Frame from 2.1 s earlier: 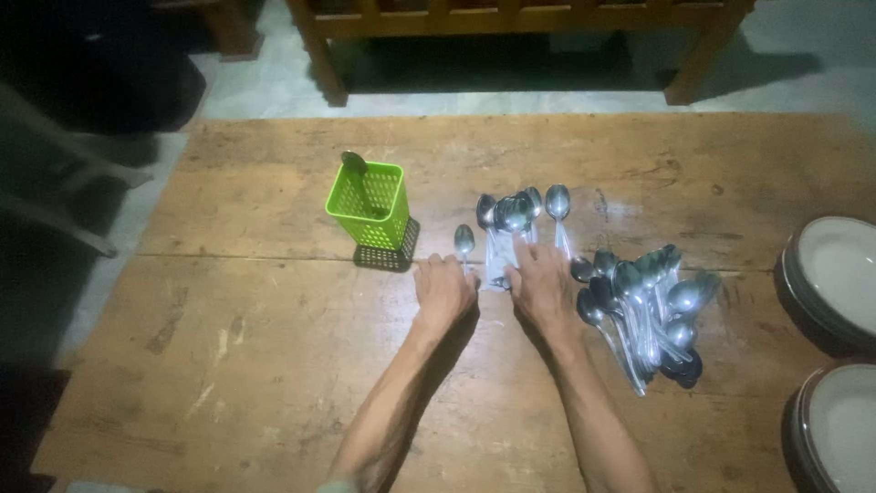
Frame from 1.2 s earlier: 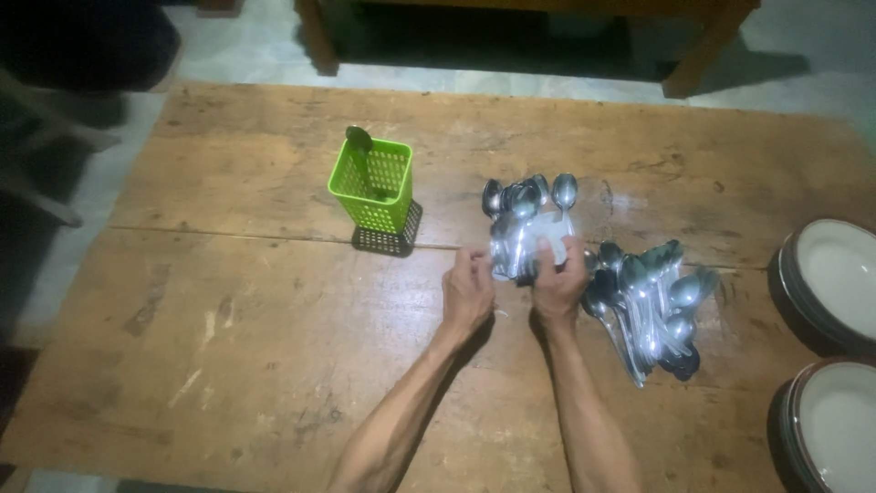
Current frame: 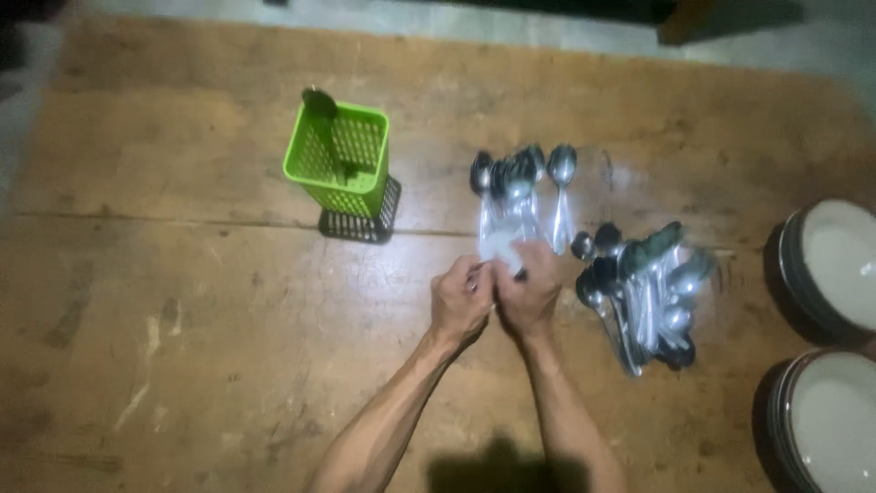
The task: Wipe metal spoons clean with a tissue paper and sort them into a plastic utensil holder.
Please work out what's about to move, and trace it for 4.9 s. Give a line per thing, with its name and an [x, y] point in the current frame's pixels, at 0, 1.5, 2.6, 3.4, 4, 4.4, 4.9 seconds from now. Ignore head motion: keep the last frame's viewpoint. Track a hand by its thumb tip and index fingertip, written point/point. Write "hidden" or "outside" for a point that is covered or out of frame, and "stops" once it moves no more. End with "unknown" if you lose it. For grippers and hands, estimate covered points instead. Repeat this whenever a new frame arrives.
white tissue paper: [501, 249] [529, 241] [496, 266] stops
small metal spoon: hidden hidden [479, 251] [440, 246] [309, 158] hidden hidden
left hand: [487, 263]/[483, 259] [502, 263]/[504, 259] [463, 247]/[473, 248] [412, 222]/[425, 227] [339, 157]/[346, 157] [369, 154]/[374, 162] [309, 126]/[306, 111]
right hand: [501, 256]/[511, 246] [522, 244]/[513, 235] [491, 271]/[483, 266] stops

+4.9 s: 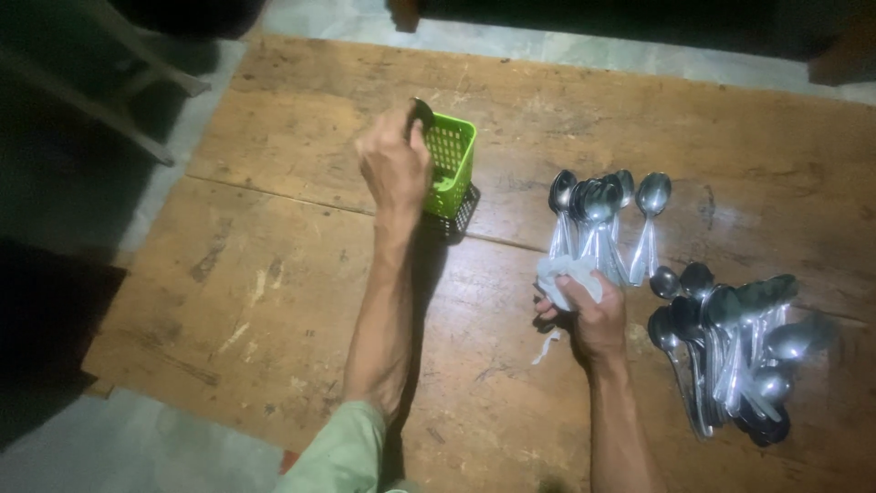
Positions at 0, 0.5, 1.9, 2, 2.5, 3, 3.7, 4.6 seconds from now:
white tissue paper: [567, 278] [574, 275] [573, 278] [573, 278] [575, 274] [584, 272] [635, 262] [665, 266]
metal spoon: [423, 116] [419, 107] [421, 134] [418, 134] [438, 140] [570, 237] [614, 274] [610, 296]
left hand: [415, 121]/[414, 108] [451, 126]/[440, 132] [405, 107]/[411, 98] [406, 108]/[411, 101] [399, 73]/[415, 56] [571, 221]/[571, 199] [592, 300]/[583, 325] [590, 316]/[568, 340]
right hand: [562, 277]/[556, 272] [568, 276]/[560, 268] [568, 278]/[560, 273] [568, 278]/[559, 273] [570, 274]/[563, 266] [571, 268]/[564, 256] [635, 255]/[630, 244] [663, 258]/[653, 250]

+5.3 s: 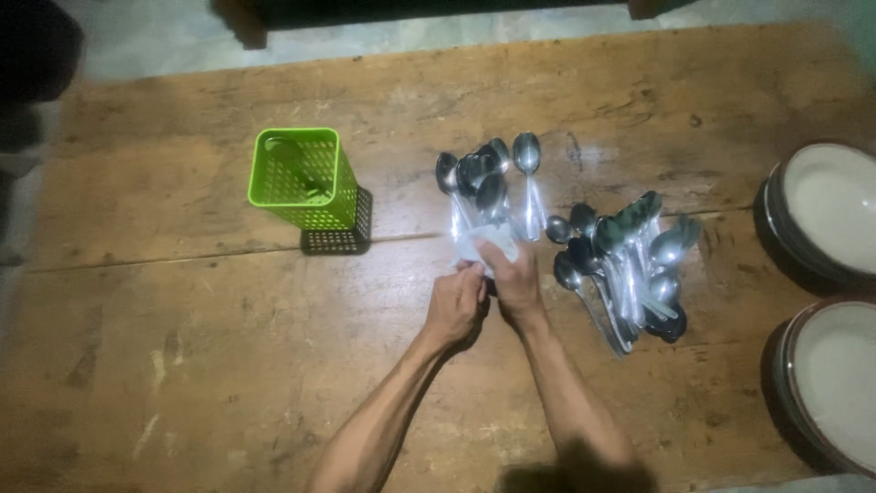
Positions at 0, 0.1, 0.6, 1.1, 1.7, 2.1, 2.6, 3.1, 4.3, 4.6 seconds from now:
white tissue paper: [487, 244] [502, 235] [497, 241] [455, 277] [446, 285] [449, 287] [447, 290] [447, 290] [468, 262] [473, 256]
metal spoon: [490, 219] [501, 218] [494, 222] [443, 258] [409, 241] [256, 195] [266, 144] [280, 156] stops
left hand: [476, 266]/[479, 301] [486, 276]/[482, 311] [457, 255]/[479, 286] [439, 247]/[444, 255] [403, 233]/[411, 243] [240, 187]/[245, 179] [260, 156]/[250, 145] [264, 155]/[256, 143] [517, 245]/[526, 238] [586, 286]/[578, 282]
right hand: [481, 243]/[469, 238] [497, 231]/[486, 227] [490, 240]/[481, 242] [445, 281]/[439, 283] [436, 292]/[431, 292] [441, 291]/[434, 295] [438, 296]/[433, 302] [437, 295]/[433, 299] [450, 283]/[456, 266] [467, 251]/[461, 255]

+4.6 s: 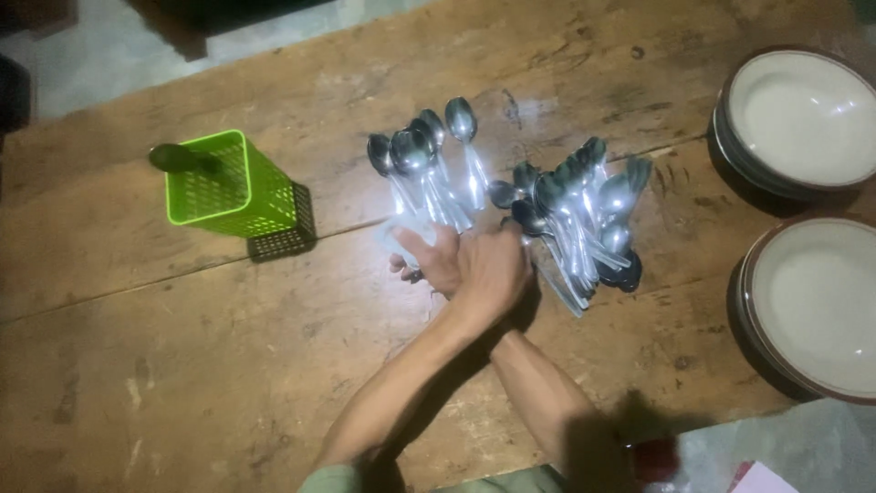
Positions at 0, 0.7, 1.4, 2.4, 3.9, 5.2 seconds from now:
white tissue paper: [407, 236] [393, 242] [408, 234] [446, 191] [427, 211] [424, 205]
metal spoon: hidden [506, 219] [397, 250] [403, 214] [413, 234] [414, 232]
left hand: [525, 249]/[518, 246] [475, 217]/[482, 214] [375, 202]/[376, 188] [400, 230]/[403, 232] [404, 234]/[405, 233] [405, 234]/[411, 235]
right hand: [396, 231]/[398, 236] [407, 235]/[416, 210] [392, 233]/[393, 234] [463, 198]/[445, 193] [431, 217]/[434, 207] [426, 215]/[427, 204]

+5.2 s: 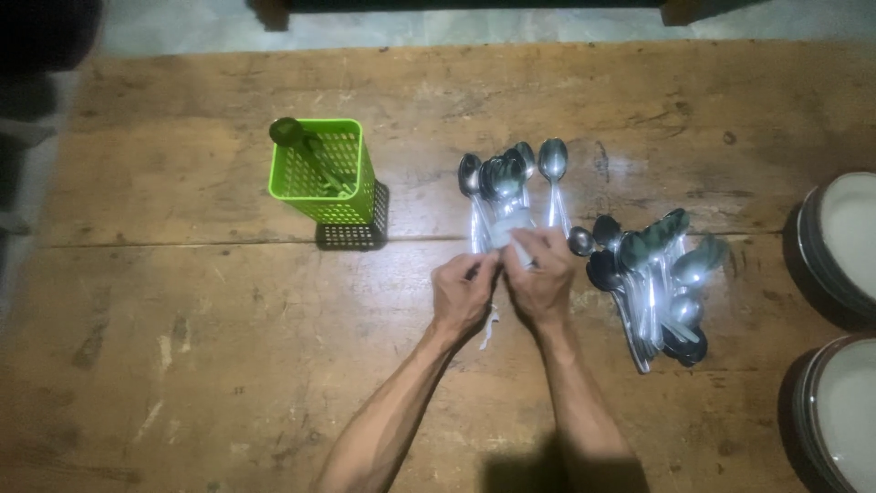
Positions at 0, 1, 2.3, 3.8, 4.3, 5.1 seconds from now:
white tissue paper: [512, 231] [552, 217] [509, 224] [475, 262] [472, 271] [467, 287]
metal spoon: [497, 256] [499, 236] [496, 253] [475, 245] [469, 256] [436, 241]
left hand: [491, 257]/[494, 258] [489, 253]/[491, 238] [491, 252]/[503, 260] [465, 238]/[471, 235] [453, 235]/[460, 231] [406, 212]/[417, 215]
right hand: [512, 242]/[515, 231] [551, 226]/[555, 210] [516, 242]/[511, 224] [476, 257]/[461, 250] [485, 251]/[462, 265] [467, 266]/[453, 278]

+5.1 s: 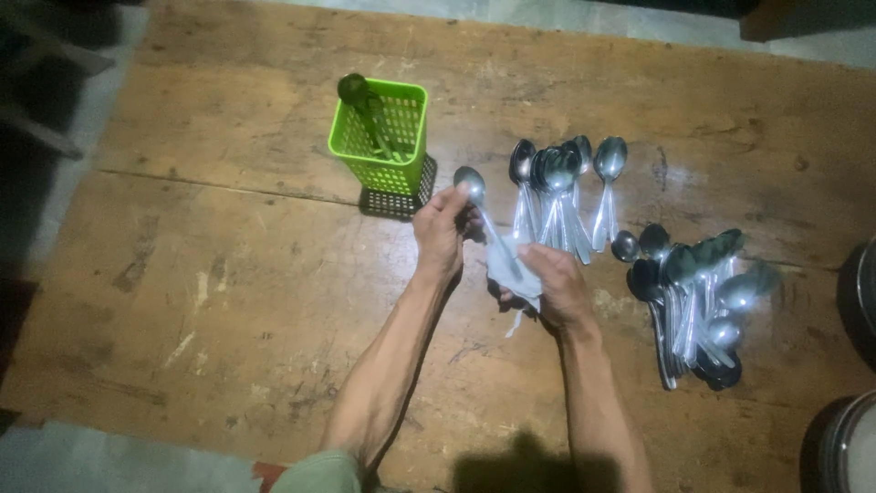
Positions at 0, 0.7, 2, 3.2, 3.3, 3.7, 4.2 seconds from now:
white tissue paper: [513, 271] [584, 232] [575, 236] [624, 226] [618, 228] [598, 239] [600, 236]
metal spoon: [489, 222] [526, 241] [533, 236] [547, 223] [547, 223] [544, 234] [547, 237]
left hand: [463, 188]/[471, 193] [497, 223]/[496, 205] [522, 238]/[525, 243] [523, 234]/[524, 240] [523, 233]/[524, 241] [532, 242]/[534, 247] [534, 241]/[535, 247]
right hand: [518, 251]/[500, 261] [586, 227]/[580, 235] [567, 229]/[570, 223] [625, 220]/[625, 217] [618, 222]/[617, 219] [599, 222]/[598, 222] [597, 219]/[599, 225]

